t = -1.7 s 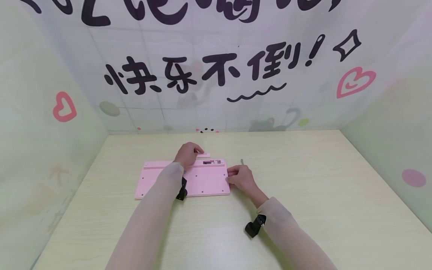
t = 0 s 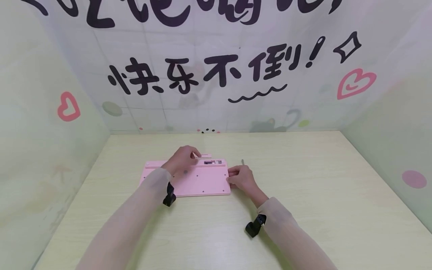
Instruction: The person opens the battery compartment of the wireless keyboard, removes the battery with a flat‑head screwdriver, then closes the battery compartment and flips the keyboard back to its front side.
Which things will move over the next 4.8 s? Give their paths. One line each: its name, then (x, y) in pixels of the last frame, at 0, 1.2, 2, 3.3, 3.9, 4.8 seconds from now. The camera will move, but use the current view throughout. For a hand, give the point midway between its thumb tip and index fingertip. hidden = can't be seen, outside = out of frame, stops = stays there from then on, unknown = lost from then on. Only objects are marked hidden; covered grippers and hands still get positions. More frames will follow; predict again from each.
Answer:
screwdriver with orange handle: (243, 163) (243, 163) (243, 163) (243, 163) (248, 179) (246, 179)
right hand: (228, 177) (228, 177) (238, 170) (251, 180) (249, 182) (248, 183)

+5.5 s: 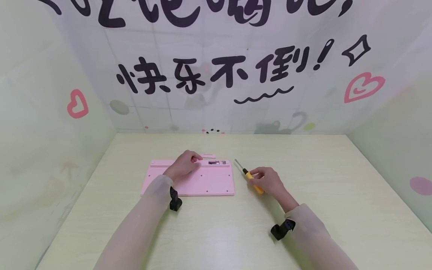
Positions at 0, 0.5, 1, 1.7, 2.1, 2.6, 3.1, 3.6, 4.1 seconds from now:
screwdriver with orange handle: (250, 176) (247, 171) (243, 166) (240, 160) (239, 161) (237, 159) (234, 156) (230, 153) (226, 152)
right hand: (251, 179) (250, 173) (247, 168) (244, 161) (244, 161) (242, 159) (239, 156) (235, 152) (229, 145)

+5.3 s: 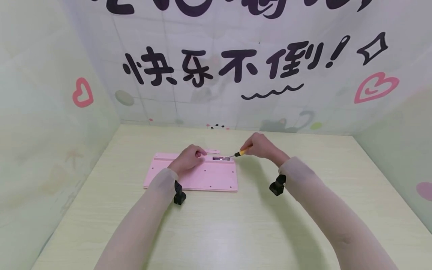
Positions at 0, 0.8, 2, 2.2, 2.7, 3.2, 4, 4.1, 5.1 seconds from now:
screwdriver with orange handle: (241, 153) (240, 151) (245, 163) (245, 163) (245, 166) (249, 170) (264, 172) (265, 173) (270, 177)
left hand: (205, 158) (205, 158) (206, 158) (207, 157) (218, 158) (223, 159) stops
right hand: (244, 152) (243, 150) (248, 163) (248, 164) (246, 168) (247, 172) (259, 174) (260, 175) (266, 179)

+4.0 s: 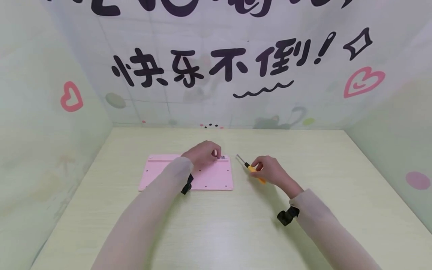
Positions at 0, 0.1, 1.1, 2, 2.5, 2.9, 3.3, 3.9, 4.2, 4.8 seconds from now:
right hand: (252, 172) (254, 172) (260, 176) (259, 175) (259, 171) (248, 169) (232, 172) (228, 171) stops

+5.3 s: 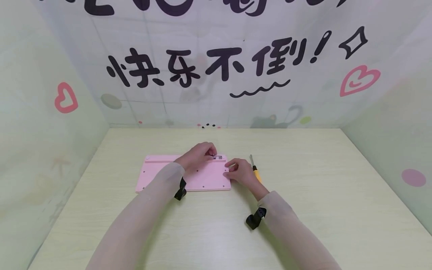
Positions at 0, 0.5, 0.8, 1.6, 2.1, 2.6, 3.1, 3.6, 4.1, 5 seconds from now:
small dark battery: (211, 156) (209, 153) (204, 153) (191, 149) (184, 150) (184, 151) (184, 151) hidden hidden (184, 152)
left hand: (215, 157) (213, 155) (209, 154) (194, 151) (186, 151) (186, 152) (187, 151) (189, 148) (187, 154) (184, 158)

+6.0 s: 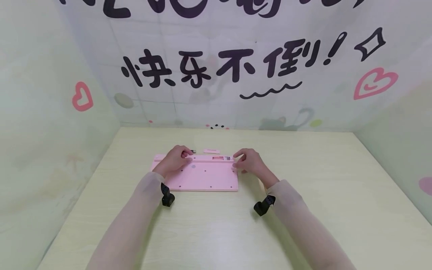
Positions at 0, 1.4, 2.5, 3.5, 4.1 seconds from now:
right hand: (234, 163) (219, 149) (215, 152) (216, 151) (219, 149)

